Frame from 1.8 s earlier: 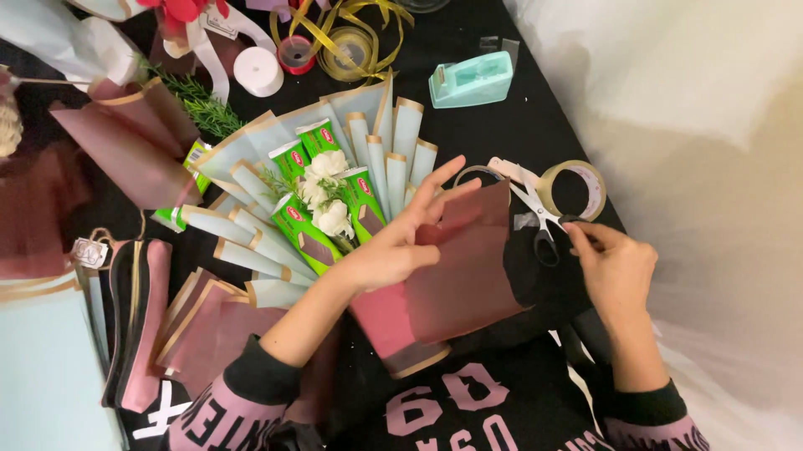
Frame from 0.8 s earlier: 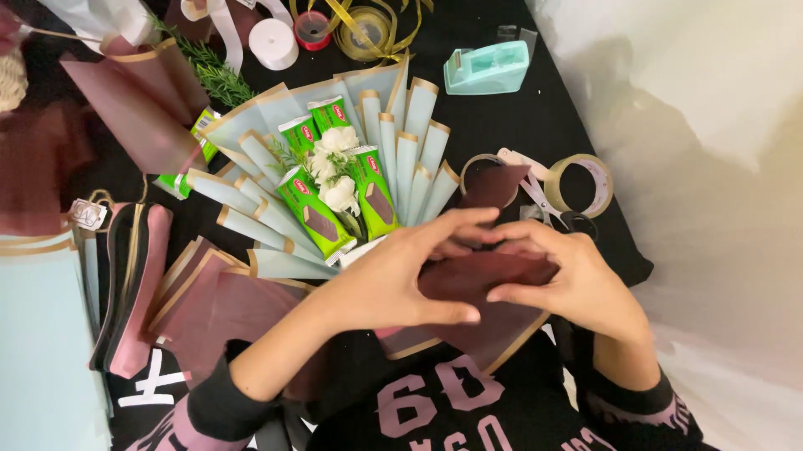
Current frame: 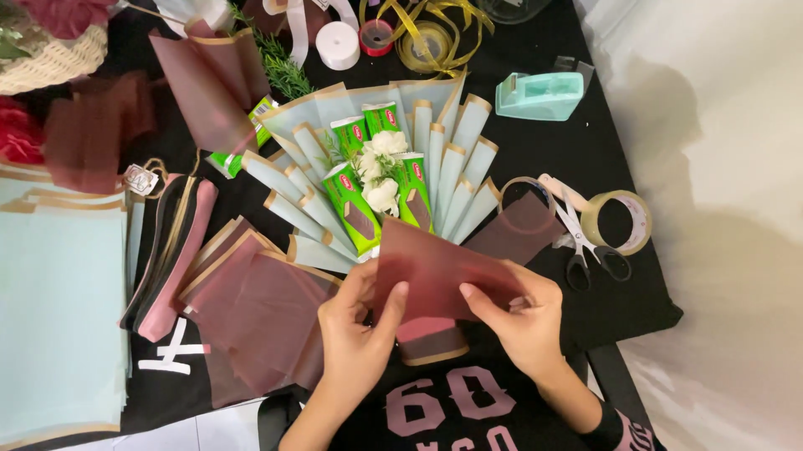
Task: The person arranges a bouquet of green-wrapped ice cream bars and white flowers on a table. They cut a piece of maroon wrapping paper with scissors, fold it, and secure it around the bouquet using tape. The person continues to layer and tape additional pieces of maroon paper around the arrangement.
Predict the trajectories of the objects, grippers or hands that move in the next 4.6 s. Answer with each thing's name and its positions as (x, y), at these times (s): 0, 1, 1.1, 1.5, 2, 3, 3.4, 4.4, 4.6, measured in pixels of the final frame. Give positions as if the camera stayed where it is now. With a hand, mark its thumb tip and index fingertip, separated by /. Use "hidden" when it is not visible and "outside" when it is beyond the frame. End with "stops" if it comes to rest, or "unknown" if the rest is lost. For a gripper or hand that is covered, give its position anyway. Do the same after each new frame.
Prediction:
maroon wrapping paper sheet with gold edge: (439, 276) (437, 275) (429, 274) (439, 270) (424, 268) (429, 306) (428, 339) (422, 318) (420, 313)
left hand: (403, 286)/(399, 266) (444, 292)/(403, 222) (442, 292)/(399, 227) (435, 294)/(424, 231) (434, 297)/(401, 249) (410, 328)/(402, 314) (390, 328)/(404, 300) (389, 311)/(390, 297) (386, 311)/(387, 310)
right hand: (466, 287)/(467, 274) (447, 305)/(440, 272) (442, 305)/(440, 262) (453, 292)/(445, 280) (444, 326)/(439, 238) (452, 323)/(445, 290) (455, 320)/(448, 311) (443, 320)/(437, 286) (444, 306)/(444, 277)

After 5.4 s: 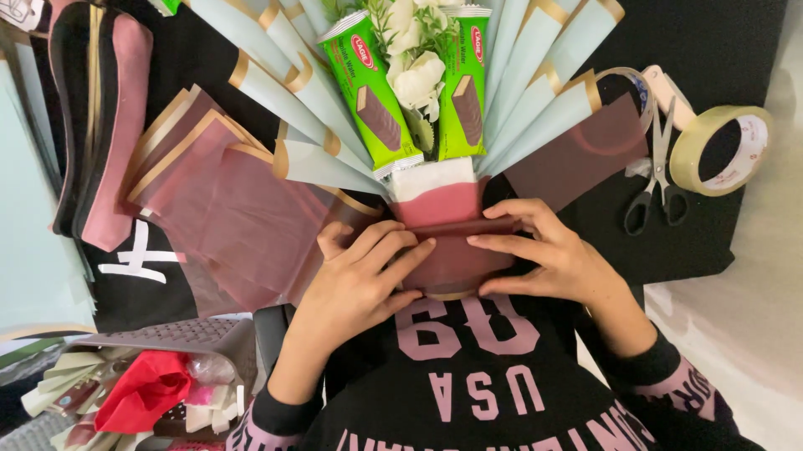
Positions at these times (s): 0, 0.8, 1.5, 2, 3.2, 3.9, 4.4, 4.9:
maroon wrapping paper sheet with gold edge: (454, 253) (451, 249) (450, 251) (450, 250) (445, 289) (465, 277) (486, 270) (501, 265)
left hand: (417, 286)/(426, 247) (416, 274)/(423, 258) (421, 268)/(411, 255) (405, 240)/(405, 229) (406, 279)/(432, 262) (438, 303)/(445, 296) (444, 279)/(466, 272) (470, 283)/(464, 271)
right hand: (478, 287)/(476, 238) (486, 253)/(476, 242) (488, 243)/(484, 240) (484, 236)/(489, 237) (458, 286)/(443, 267) (490, 270)/(483, 264) (498, 274)/(498, 276) (492, 266)/(493, 249)

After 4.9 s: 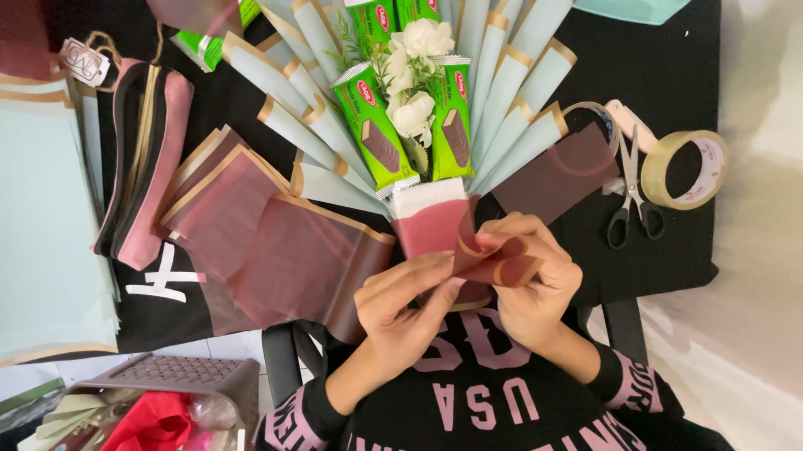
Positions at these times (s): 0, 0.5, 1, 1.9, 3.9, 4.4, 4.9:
maroon wrapping paper sheet with gold edge: (487, 259) (482, 301) (468, 290) (379, 298) (425, 273) (428, 272) (426, 250)
mint green tape dispenser: (631, 9) (631, 9) (631, 9) outside outside stops
left hand: (462, 278)/(455, 266) (455, 272)/(455, 268) (449, 265)/(449, 262) (395, 276)/(380, 268) (417, 276)/(412, 263) (418, 276)/(414, 265) (417, 258)/(402, 240)
right hand: (479, 259)/(480, 246) (473, 269)/(473, 260) (472, 260)/(470, 256) outside unknown

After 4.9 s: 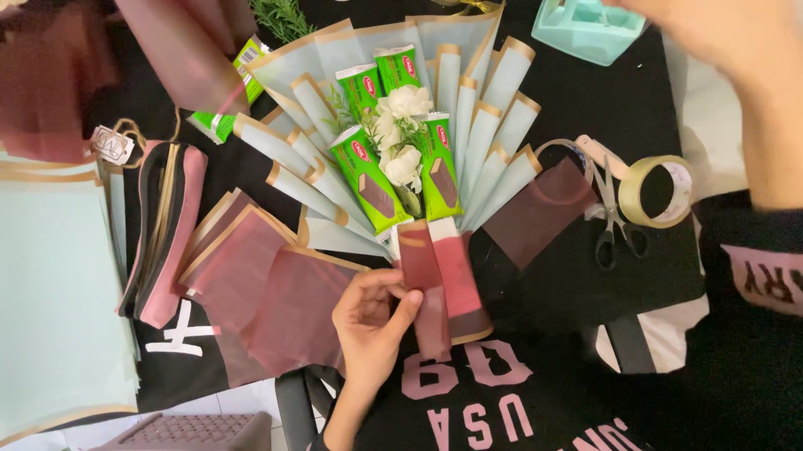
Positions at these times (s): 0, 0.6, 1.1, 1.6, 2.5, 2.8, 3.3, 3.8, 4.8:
maroon wrapping paper sheet with gold edge: (424, 286) (428, 258) (435, 262) (435, 264) (435, 284) (432, 282) (431, 254) (399, 258) (414, 270)
strip of clear tape: hidden hidden hidden hidden (457, 266) (450, 259) (426, 271) (427, 361) hidden
left hand: (416, 294)/(401, 278) (427, 265)/(369, 225) (436, 272)/(373, 232) (439, 275)/(405, 236) (395, 287)/(357, 291) (385, 279)/(338, 273) (403, 259)/(352, 224) (382, 262)/(330, 228) (421, 280)/(403, 252)
right hand: (705, 16)/(739, 33) (442, 322)/(448, 325) (443, 271)/(484, 286) (442, 272)/(481, 286) (462, 313)/(473, 280) (476, 317)/(497, 239) (451, 283)/(460, 277) (451, 401)/(447, 388) (426, 279)/(449, 278)

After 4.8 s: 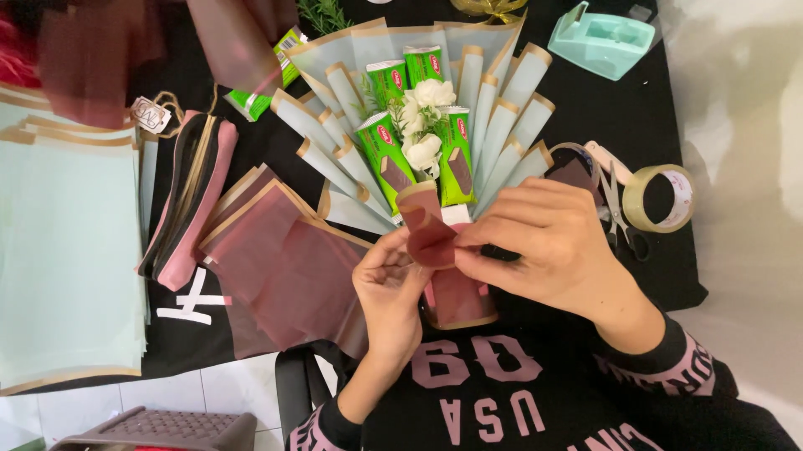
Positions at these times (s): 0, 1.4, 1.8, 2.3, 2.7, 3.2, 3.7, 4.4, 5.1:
maroon wrapping paper sheet with gold edge: (432, 241) (463, 290) (472, 294) (448, 289) (424, 261) (423, 246) stops
strip of clear tape: hidden (484, 284) (506, 284) (443, 272) (416, 253) (415, 238) (418, 231) (418, 230) (412, 234)
left hand: (435, 255)/(420, 228) (453, 286)/(455, 290) (442, 302)/(468, 309) (447, 289)/(429, 270) (403, 249)/(382, 244) (402, 241)/(373, 237) (404, 237)/(371, 236) (402, 238)/(371, 235) (398, 242)/(376, 245)
right hand: (445, 243)/(466, 243) (474, 279)/(479, 266) (489, 296)/(502, 255) (454, 279)/(456, 273) (427, 249)/(424, 236) (422, 232)/(417, 221) (428, 218)/(422, 213) (431, 217)/(432, 215) (421, 224)/(428, 210)

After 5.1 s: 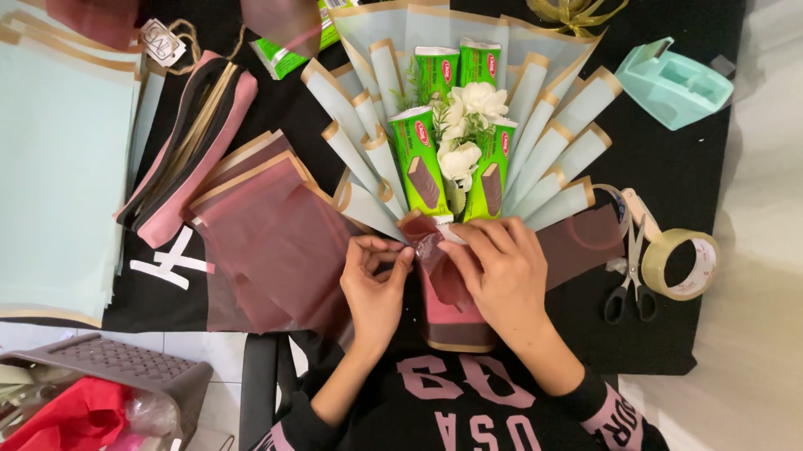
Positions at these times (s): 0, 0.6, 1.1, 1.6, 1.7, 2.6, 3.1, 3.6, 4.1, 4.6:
maroon wrapping paper sheet with gold edge: (435, 261) (438, 264) (442, 264) (442, 262) (444, 262) (440, 262) (444, 264) (451, 267) stops
left hand: (410, 250)/(385, 248) (402, 255)/(397, 246) (413, 251)/(402, 256) (409, 274)/(415, 254) (402, 283)/(411, 251) (412, 287)/(395, 238) (408, 287)/(432, 254) (423, 282)/(449, 246) (424, 302)/(453, 273) (408, 261)/(401, 232)
right hand: (443, 243)/(453, 231) (440, 255)/(426, 249) (444, 258)/(426, 248) (469, 258)/(437, 261) (468, 262)/(441, 264) (479, 269)/(444, 279) (487, 301)/(456, 285) (501, 238)/(459, 234) (493, 243)/(452, 234) (499, 290)/(467, 290)

